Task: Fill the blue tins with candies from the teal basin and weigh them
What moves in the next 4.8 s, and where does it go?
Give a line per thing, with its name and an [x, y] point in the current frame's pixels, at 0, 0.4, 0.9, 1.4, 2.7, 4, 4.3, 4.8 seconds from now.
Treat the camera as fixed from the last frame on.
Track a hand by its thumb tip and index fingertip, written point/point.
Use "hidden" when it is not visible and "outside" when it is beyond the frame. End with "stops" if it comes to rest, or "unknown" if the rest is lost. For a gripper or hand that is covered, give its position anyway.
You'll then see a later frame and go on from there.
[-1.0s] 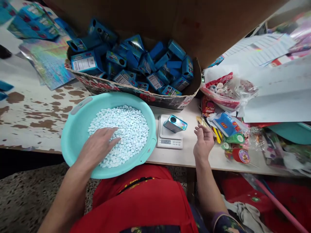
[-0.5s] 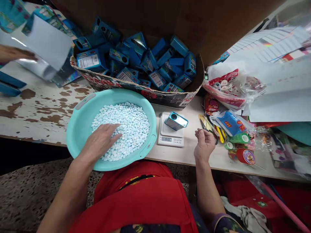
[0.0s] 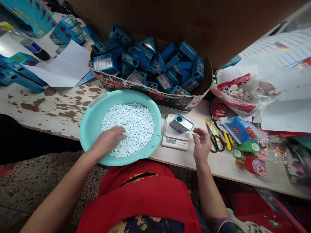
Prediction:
blue candy tin: [181, 124] [184, 118] [136, 129] [176, 125] [183, 123] [149, 128] [142, 124] [45, 89]
left hand: [126, 135]/[125, 135] [103, 112]/[106, 119] [92, 98]/[108, 116] [127, 123]/[126, 120] [131, 130]/[130, 125] [135, 120]/[140, 125] [135, 120]/[143, 115] [63, 95]/[47, 86]
right hand: [193, 133]/[197, 128] [177, 124]/[190, 114] [131, 135]/[133, 123] [175, 129]/[182, 118] [202, 131]/[198, 127] [153, 133]/[156, 126] [148, 131]/[151, 124] [193, 68]/[203, 58]

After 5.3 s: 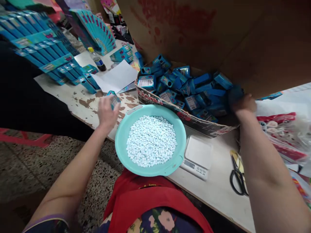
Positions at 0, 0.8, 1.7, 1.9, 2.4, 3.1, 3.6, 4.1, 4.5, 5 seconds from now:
blue candy tin: [235, 97] [169, 135] [157, 142] [157, 142] [156, 140] [158, 140] [161, 140] [177, 135] [167, 139] [160, 141]
right hand: [231, 99]/[244, 97] [176, 133]/[178, 123] [150, 145]/[158, 128] [150, 143]/[158, 127] [148, 145]/[156, 128] [150, 143]/[159, 127] [153, 144]/[163, 125] [170, 139]/[182, 126] [160, 143]/[169, 129] [151, 144]/[158, 129]

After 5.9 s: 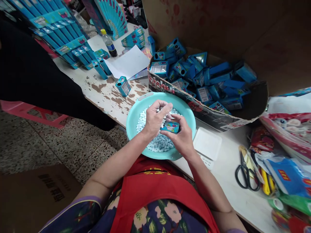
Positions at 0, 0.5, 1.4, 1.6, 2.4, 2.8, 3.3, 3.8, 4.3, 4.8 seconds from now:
blue candy tin: [170, 127] [173, 126] [222, 137] [217, 142] [215, 141] [216, 140] [189, 123] [190, 125] [221, 134] [216, 142]
left hand: [172, 103]/[168, 108] [174, 101]/[170, 108] [163, 128]/[164, 121] [162, 130]/[162, 124] [161, 131]/[161, 126] [166, 127]/[165, 122] [169, 109]/[175, 112] [170, 114]/[176, 116] [169, 117]/[170, 115] [168, 129]/[168, 125]
right hand: [162, 129]/[171, 115] [165, 130]/[176, 117] [217, 138]/[234, 130] [217, 140]/[230, 136] [253, 156]/[249, 154] [217, 146]/[224, 142] [192, 129]/[191, 120] [195, 131]/[199, 123] [219, 140]/[228, 137] [216, 147]/[223, 144]

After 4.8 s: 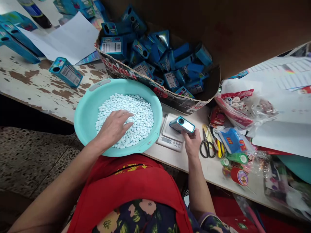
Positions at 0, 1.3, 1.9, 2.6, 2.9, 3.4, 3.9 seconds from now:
blue candy tin: [183, 126] [183, 125] [112, 104] [53, 82] stops
blue candy tin: [204, 54] [204, 54] [204, 54] [201, 53] [196, 72] [182, 120] [144, 123]
left hand: [132, 122]/[134, 117] [133, 130]/[135, 122] [113, 111]/[103, 93] [66, 93]/[54, 82] [121, 127]/[114, 115] [141, 138]/[139, 125] [120, 109]/[120, 113]
right hand: [182, 131]/[188, 126] [192, 132]/[196, 125] [139, 108]/[143, 85] [197, 55]/[210, 55] unknown

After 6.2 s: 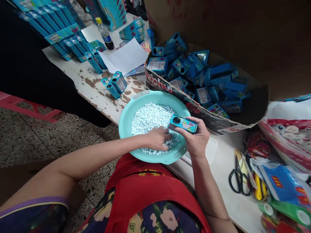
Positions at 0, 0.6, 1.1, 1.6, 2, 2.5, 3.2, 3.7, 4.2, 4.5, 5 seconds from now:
blue candy tin: [183, 124] [163, 128] [166, 127] [167, 130] [167, 130] [169, 131] [212, 145] [211, 143] [211, 143] [211, 143] [219, 140]
left hand: [168, 148]/[172, 141] [157, 106]/[155, 107] [161, 104]/[155, 108] [166, 103]/[162, 108] [166, 103]/[162, 109] [166, 105]/[161, 112] [158, 140]/[155, 137] [154, 109]/[152, 113] [161, 117]/[160, 116] [161, 122]/[160, 121] [168, 117]/[166, 123]
right hand: [176, 125]/[186, 117] [157, 131]/[163, 123] [157, 130]/[165, 121] [158, 131]/[167, 123] [159, 133]/[167, 124] [160, 134]/[170, 124] [210, 144]/[221, 141] [243, 161]/[245, 160] [236, 156]/[237, 155] [231, 155]/[234, 152] [214, 145]/[223, 141]

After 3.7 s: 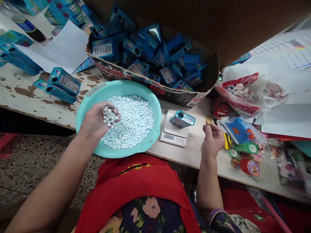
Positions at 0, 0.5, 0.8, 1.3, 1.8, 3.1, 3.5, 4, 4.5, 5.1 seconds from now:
blue candy tin: [182, 119] [182, 119] [182, 119] [182, 114] [143, 116] [62, 82] stops
blue candy tin: [133, 48] [133, 48] [133, 48] [133, 48] [133, 48] [132, 40] [142, 49] [182, 91] [139, 112] [130, 124]
left hand: [109, 102]/[109, 108] [123, 109]/[124, 109] [127, 114]/[127, 114] [126, 107]/[128, 114] [134, 120]/[132, 120] [88, 93]/[90, 96] [127, 122]/[124, 110] [142, 139]/[138, 126] [122, 118]/[120, 115] [108, 95]/[107, 98]
right hand: [208, 126]/[210, 125] [202, 124]/[204, 122] [198, 124]/[201, 120] [179, 120]/[186, 114] [139, 124]/[142, 113] [131, 44]/[127, 28] [143, 52]/[140, 33] [181, 101]/[190, 83] [136, 118]/[142, 107] [123, 127]/[130, 118]

